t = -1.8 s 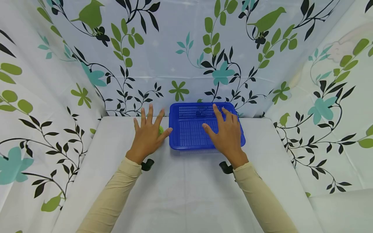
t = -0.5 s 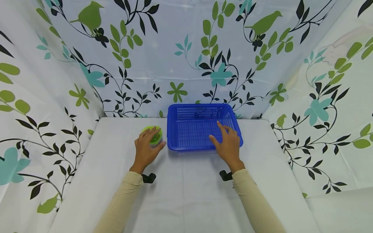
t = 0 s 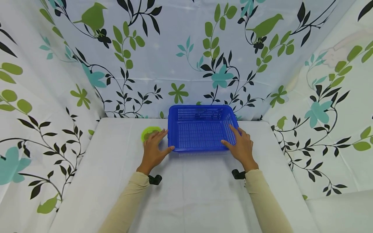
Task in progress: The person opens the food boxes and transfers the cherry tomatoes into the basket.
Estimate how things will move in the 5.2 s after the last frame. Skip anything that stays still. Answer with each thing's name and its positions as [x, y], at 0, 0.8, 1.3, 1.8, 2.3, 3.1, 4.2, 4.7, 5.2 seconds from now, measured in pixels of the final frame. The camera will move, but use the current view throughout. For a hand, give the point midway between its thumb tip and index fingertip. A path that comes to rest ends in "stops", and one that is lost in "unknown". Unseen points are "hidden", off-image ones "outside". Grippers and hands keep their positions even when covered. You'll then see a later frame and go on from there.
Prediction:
blue plastic basket: [204, 129] [204, 129] [207, 129] [211, 129] [215, 129] [223, 130] [233, 131] stops
left hand: [168, 139] [170, 140] [173, 140] [177, 140] [182, 139] [189, 140] [200, 140] [202, 140] [178, 129]
right hand: [223, 133] [228, 138] [232, 139] [235, 140] [240, 141] [248, 142] [260, 144] [262, 143] [256, 137]

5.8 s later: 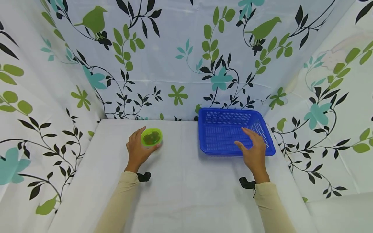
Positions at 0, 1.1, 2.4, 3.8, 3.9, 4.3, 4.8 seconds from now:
green food box lid: [152, 137] [152, 137] [152, 137] [153, 134] [155, 134] [161, 132] [171, 133]
right hand: [235, 135] [193, 135] [157, 144] [155, 140] [156, 140] [163, 139] [173, 139]

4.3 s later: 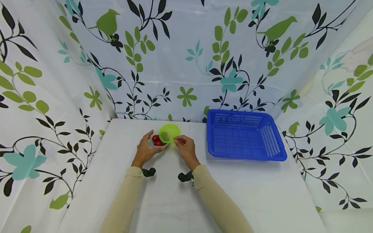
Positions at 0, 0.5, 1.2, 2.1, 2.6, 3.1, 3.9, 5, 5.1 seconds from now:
green food box lid: [170, 133] [179, 134] [186, 140] [185, 143] stops
red cherry tomato: hidden [163, 143] [163, 143] [163, 143] [163, 143] [163, 143] [163, 143] [165, 136] [164, 135]
right hand: [171, 140] [181, 140] [188, 144] [187, 146] [177, 141] [165, 140] [161, 140] [162, 132] [162, 131]

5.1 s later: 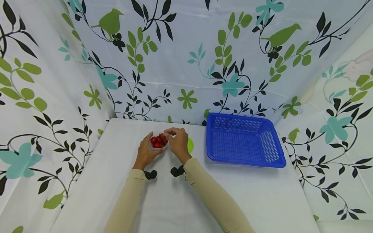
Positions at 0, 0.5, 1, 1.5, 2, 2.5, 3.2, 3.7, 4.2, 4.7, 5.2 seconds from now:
red cherry tomato: [164, 137] [166, 132] [174, 127] [192, 124] [203, 126] [212, 128] [217, 132] [217, 136] [217, 140] stops
right hand: [162, 132] [164, 128] [173, 123] [190, 120] [202, 123] [211, 124] [216, 129] [216, 133] [216, 137] [216, 138] [212, 127]

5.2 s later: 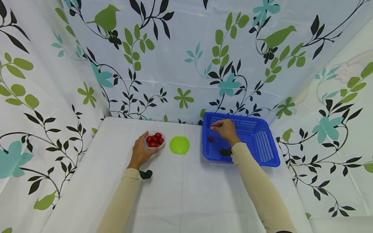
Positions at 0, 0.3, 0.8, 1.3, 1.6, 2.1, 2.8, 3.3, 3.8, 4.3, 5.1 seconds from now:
right hand: [209, 127] [202, 122] [183, 124] [170, 129] [165, 132] [159, 137] [156, 139] [155, 142] [155, 141] [153, 143] [156, 137]

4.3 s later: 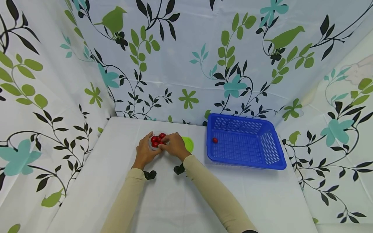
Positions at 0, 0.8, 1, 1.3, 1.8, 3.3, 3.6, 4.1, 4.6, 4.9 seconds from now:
red cherry tomato: [163, 143] [164, 138] [166, 135] [169, 131] [178, 128] [209, 124] [213, 125] [219, 128] [220, 129] [220, 131]
right hand: [157, 144] [160, 137] [161, 135] [165, 131] [174, 127] [206, 123] [211, 125] [216, 128] [218, 131] [218, 132]

